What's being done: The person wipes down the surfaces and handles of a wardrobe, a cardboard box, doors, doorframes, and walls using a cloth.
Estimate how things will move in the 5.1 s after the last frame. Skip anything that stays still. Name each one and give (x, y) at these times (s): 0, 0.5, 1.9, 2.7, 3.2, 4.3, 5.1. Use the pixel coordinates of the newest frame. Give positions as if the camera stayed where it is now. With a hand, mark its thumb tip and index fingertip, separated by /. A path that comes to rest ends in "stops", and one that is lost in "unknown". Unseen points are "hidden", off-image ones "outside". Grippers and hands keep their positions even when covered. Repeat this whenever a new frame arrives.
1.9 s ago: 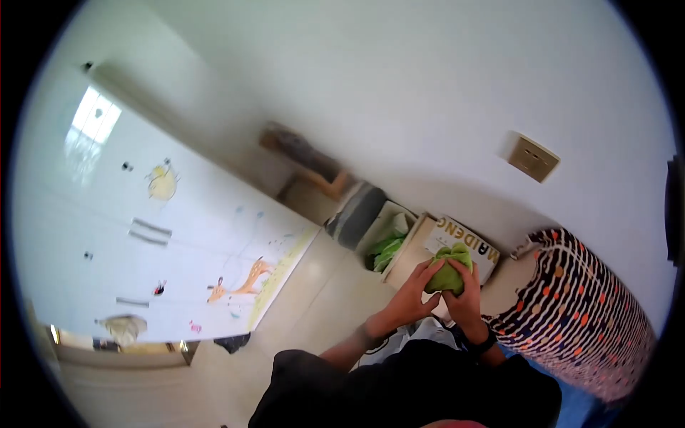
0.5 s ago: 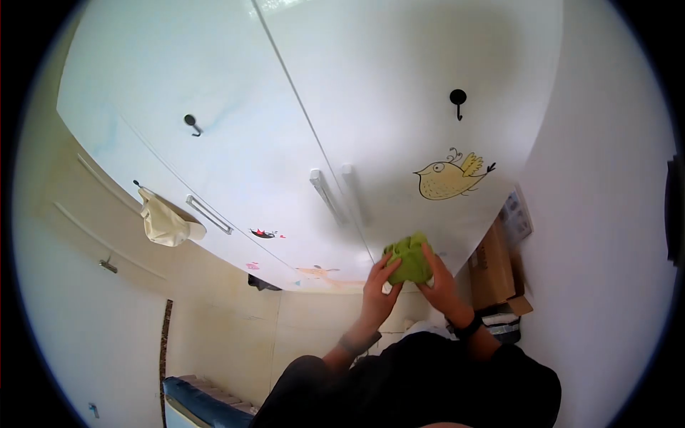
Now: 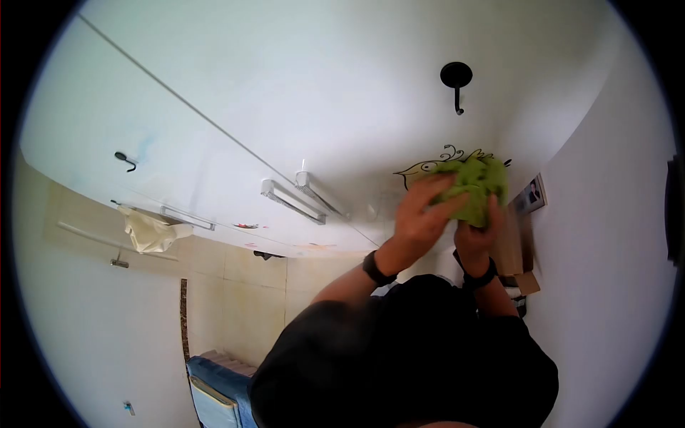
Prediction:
green cleaning cloth: (472, 188) (469, 208) (207, 215) (282, 214) (299, 229) (187, 225) (186, 227)
left hand: (446, 206)/(460, 193) (445, 225)/(451, 212) (209, 229)/(196, 222) (270, 228)/(264, 218) (287, 241)/(284, 231) (186, 235)/(176, 229) (190, 233)/(178, 225)
right hand: (459, 207)/(483, 195) (439, 213)/(472, 209) (206, 224)/(192, 221) (285, 220)/(277, 220) (297, 240)/(289, 228) (191, 235)/(183, 226) (193, 229)/(180, 219)

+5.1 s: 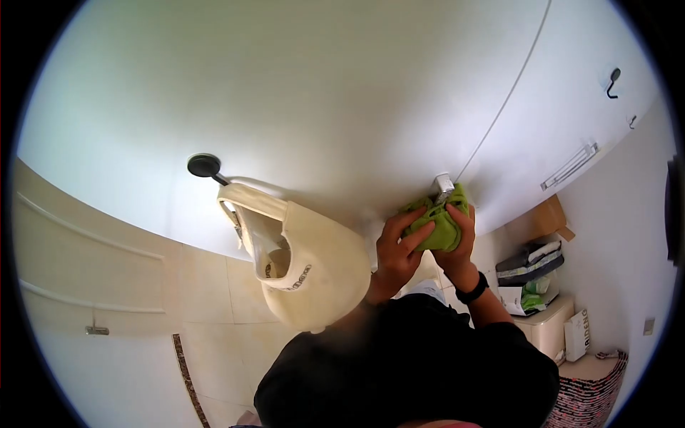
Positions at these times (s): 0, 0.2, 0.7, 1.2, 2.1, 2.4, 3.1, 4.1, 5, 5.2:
green cleaning cloth: (438, 223) (429, 229) (433, 227) (427, 231) (416, 262) (427, 309) (361, 359) (254, 256) (231, 265) (234, 265)
left hand: (423, 236)/(431, 221) (419, 244)/(426, 228) (419, 241)/(423, 227) (415, 245)/(421, 228) (409, 271)/(412, 258) (415, 315)/(426, 303) (341, 359)/(356, 361) (233, 279)/(236, 280) (225, 269)/(213, 263) (227, 266)/(219, 263)
right hand: (420, 230)/(448, 205) (414, 238)/(437, 213) (417, 236)/(441, 211) (420, 239)/(437, 213) (414, 275)/(425, 252) (420, 318)/(437, 298) (349, 378)/(374, 355) (255, 267)/(272, 248) (233, 269)/(240, 255) (238, 270)/(242, 258)

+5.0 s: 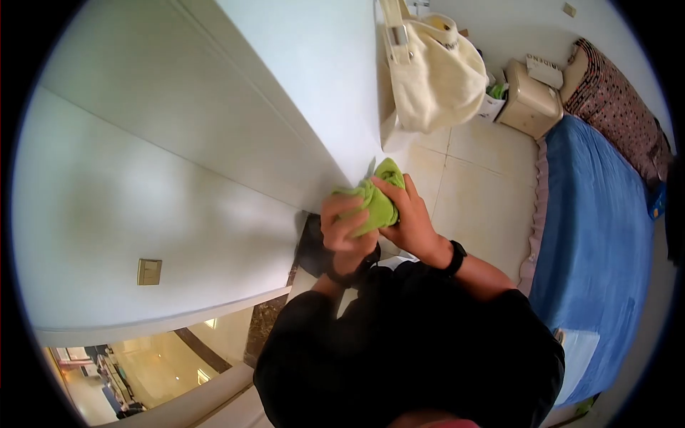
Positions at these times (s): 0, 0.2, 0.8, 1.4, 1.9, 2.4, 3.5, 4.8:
green cleaning cloth: (374, 201) (374, 204) (374, 212) (350, 218) (249, 189) (287, 194) (274, 193) (293, 341)
left hand: (374, 216)/(366, 212) (368, 216)/(365, 212) (361, 222)/(367, 217) (333, 226)/(336, 220) (244, 189)/(240, 177) (277, 190)/(266, 185) (265, 188)/(256, 185) (287, 357)/(301, 330)
right hand: (372, 221)/(371, 176) (373, 222)/(374, 181) (369, 227)/(380, 196) (349, 224)/(371, 211) (243, 204)/(246, 179) (286, 206)/(301, 179) (275, 203)/(285, 180) (295, 349)/(293, 339)

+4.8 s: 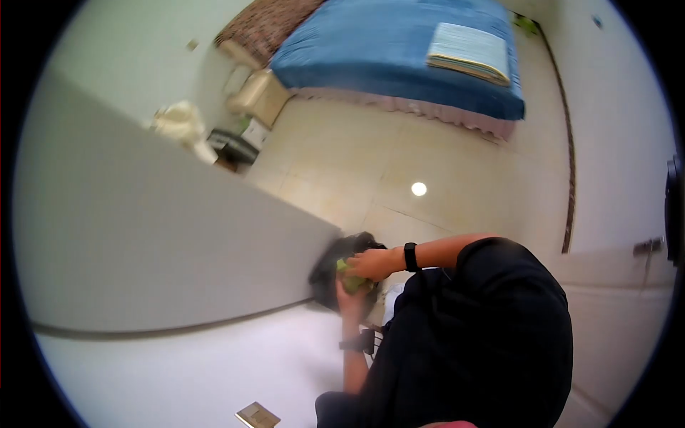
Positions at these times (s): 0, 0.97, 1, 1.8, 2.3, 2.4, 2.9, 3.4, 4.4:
green cleaning cloth: (352, 276) (630, 248) (633, 246) (662, 282) hidden hidden (618, 363) hidden (622, 350)
left hand: (369, 283)/(343, 267) (622, 247)/(633, 241) (625, 246)/(637, 241) unknown
right hand: (367, 278)/(349, 275) (626, 259)/(636, 250) (629, 258)/(640, 249) unknown

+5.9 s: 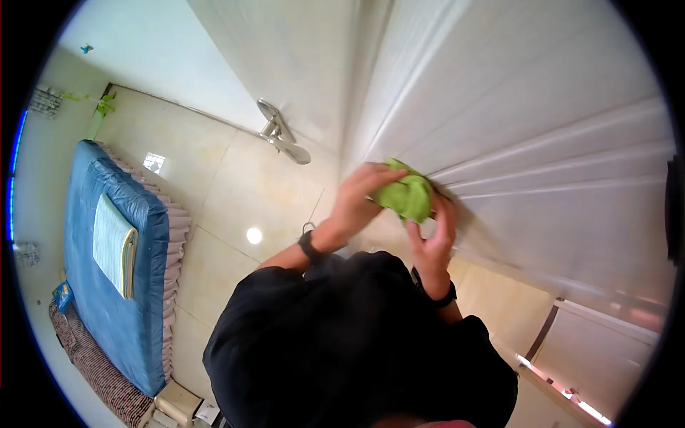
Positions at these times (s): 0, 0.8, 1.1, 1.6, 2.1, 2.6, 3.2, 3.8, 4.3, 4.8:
green cleaning cloth: (406, 194) (380, 194) (419, 216) (530, 281) (550, 301) (561, 306) (561, 295) (552, 290) (558, 322) (552, 372)
left hand: (391, 196)/(402, 169) (369, 196)/(378, 178) (408, 217)/(419, 203) (519, 281)/(540, 274) (544, 303)/(563, 300) (551, 306)/(572, 303) (552, 299)/(569, 297) (544, 291)/(558, 288) (555, 321)/(563, 320) (553, 367)/(556, 373)
right hand: (411, 213)/(429, 190) (387, 207)/(398, 194) (424, 228)/(434, 215) (526, 287)/(541, 281) (543, 301)/(554, 298) (559, 307)/(569, 305) (554, 296)/(562, 294) (549, 293)/(554, 290) (553, 327)/(556, 327) (548, 373)/(549, 377)

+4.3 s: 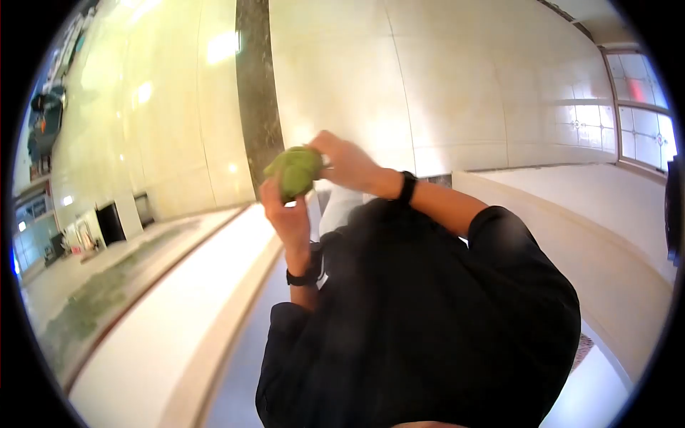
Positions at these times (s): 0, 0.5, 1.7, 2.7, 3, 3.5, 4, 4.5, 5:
green cleaning cloth: (294, 171) (428, 1) hidden hidden hidden hidden hidden hidden hidden
left hand: (299, 189)/(281, 165) (414, 10)/outside unknown
right hand: (314, 173)/(307, 152) (435, 17)/(443, 2) unknown

